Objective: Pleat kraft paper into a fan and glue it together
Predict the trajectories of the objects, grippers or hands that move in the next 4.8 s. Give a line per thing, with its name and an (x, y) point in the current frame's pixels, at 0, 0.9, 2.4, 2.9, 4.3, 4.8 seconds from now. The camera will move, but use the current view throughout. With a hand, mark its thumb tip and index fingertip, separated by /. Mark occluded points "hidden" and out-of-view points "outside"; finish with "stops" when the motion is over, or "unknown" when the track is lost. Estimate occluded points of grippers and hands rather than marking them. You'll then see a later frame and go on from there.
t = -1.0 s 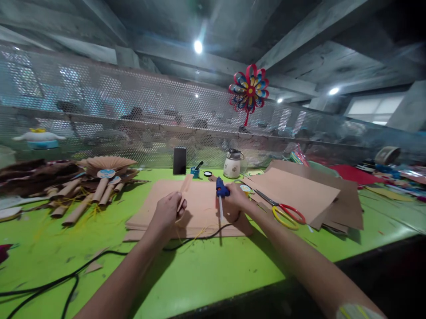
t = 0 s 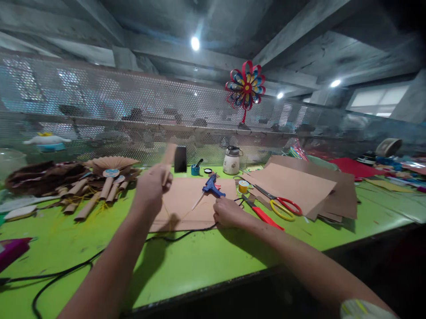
pleated kraft paper fan with yellow string: (153, 179) (191, 199) (207, 198) (208, 199) (206, 203) (205, 205)
right hand: (215, 219)/(217, 217) (192, 195)/(185, 196) (223, 182)/(222, 183) (225, 188)/(223, 190) (230, 193)/(222, 194) (218, 207)/(213, 201)

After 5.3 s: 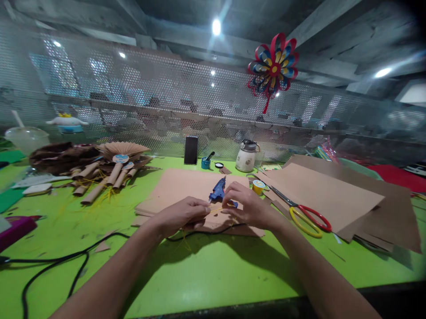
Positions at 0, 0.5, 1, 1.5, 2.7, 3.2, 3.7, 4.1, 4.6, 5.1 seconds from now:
left hand: (213, 210)/(207, 221) (215, 209)/(213, 223) (217, 212)/(217, 223) (220, 215)/(222, 221) (222, 215)/(214, 224) (220, 212)/(209, 223) (221, 213)/(215, 220) (216, 214)/(209, 222) (220, 214)/(215, 219) (216, 213)/(210, 221)
right hand: (224, 210)/(225, 209) (225, 208)/(226, 201) (227, 210)/(222, 202) (226, 213)/(226, 212) (223, 216)/(221, 213) (227, 208)/(220, 207) (222, 210)/(218, 203) (225, 206)/(220, 204) (220, 210)/(220, 213) (228, 197)/(225, 210)

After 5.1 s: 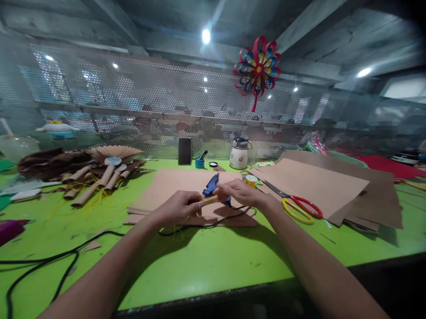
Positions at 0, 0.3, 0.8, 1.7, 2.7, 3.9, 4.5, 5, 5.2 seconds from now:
pleated kraft paper fan with yellow string: (206, 201) (206, 204) (209, 204) (213, 173) (226, 157) (203, 185) (189, 186) (194, 187) (204, 196)
left hand: (207, 205)/(202, 214) (210, 207)/(205, 214) (209, 206)/(204, 214) (201, 187)/(200, 195) (151, 151)/(153, 149) (209, 183)/(212, 184) (193, 184)/(196, 185) (198, 185)/(203, 188) (205, 192)/(213, 194)
right hand: (218, 188)/(216, 202) (210, 204)/(213, 209) (213, 203)/(216, 215) (218, 178)/(220, 188) (236, 165)/(234, 173) (204, 200)/(205, 193) (232, 170)/(230, 174) (215, 188)/(212, 188) (212, 193)/(209, 193)

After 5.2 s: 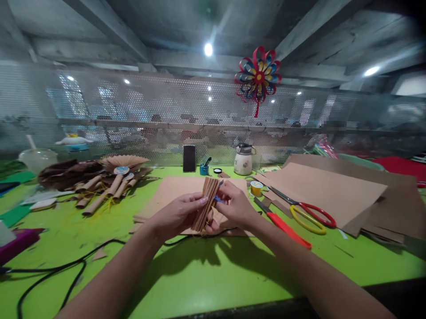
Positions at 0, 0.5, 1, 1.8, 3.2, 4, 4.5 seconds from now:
pleated kraft paper fan with yellow string: (206, 204) (173, 187) (203, 200) (216, 212) (213, 209) (212, 207) (205, 203)
left hand: (207, 201)/(215, 202) (174, 183)/(177, 182) (205, 202)/(211, 204) (218, 217)/(221, 223) (211, 209)/(209, 224) (214, 205)/(217, 211) (208, 199)/(212, 202)
right hand: (215, 201)/(212, 201) (216, 282)/(207, 289) (221, 183)/(220, 201) (246, 166)/(237, 168) (228, 199)/(229, 201) (225, 191)/(226, 195) (219, 192)/(210, 187)

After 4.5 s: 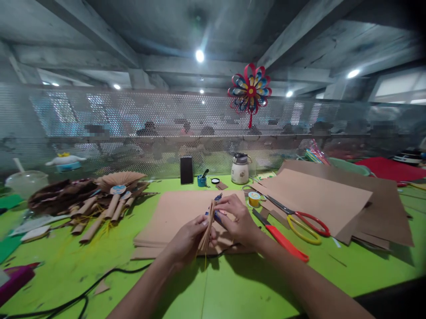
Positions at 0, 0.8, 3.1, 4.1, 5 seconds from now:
blue hot glue gun: (216, 206) (216, 206) (213, 210) (230, 198) (231, 199)
pleated kraft paper fan with yellow string: (208, 226) (192, 214) hidden (194, 212) (200, 220)
left hand: (211, 221)/(214, 224) (192, 213)/(194, 211) unknown
right hand: (221, 214)/(213, 210) (249, 194)/(248, 197) (218, 219)/(220, 213) (233, 205)/(228, 213) (233, 208)/(236, 216)

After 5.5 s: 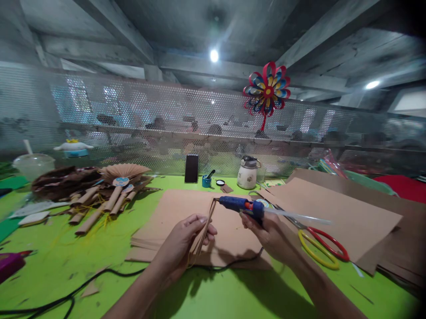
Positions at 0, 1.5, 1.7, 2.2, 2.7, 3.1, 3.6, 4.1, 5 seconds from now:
blue hot glue gun: (244, 206) (243, 209) (244, 206) (244, 207) (242, 209) (243, 207) (241, 214) (241, 209) (240, 214)
left hand: (209, 219)/(212, 227) (206, 218)/(211, 229) (206, 219)/(210, 230) (205, 218)/(208, 230) (205, 218)/(205, 230) (205, 220)/(205, 228) (202, 219)/(200, 226) stops
right hand: (244, 216)/(246, 225) (242, 217)/(245, 223) (243, 215)/(246, 222) (243, 215)/(247, 223) (241, 217)/(248, 229) (242, 215)/(246, 226) (241, 222)/(246, 235) (241, 217)/(243, 229) (239, 222)/(245, 237)

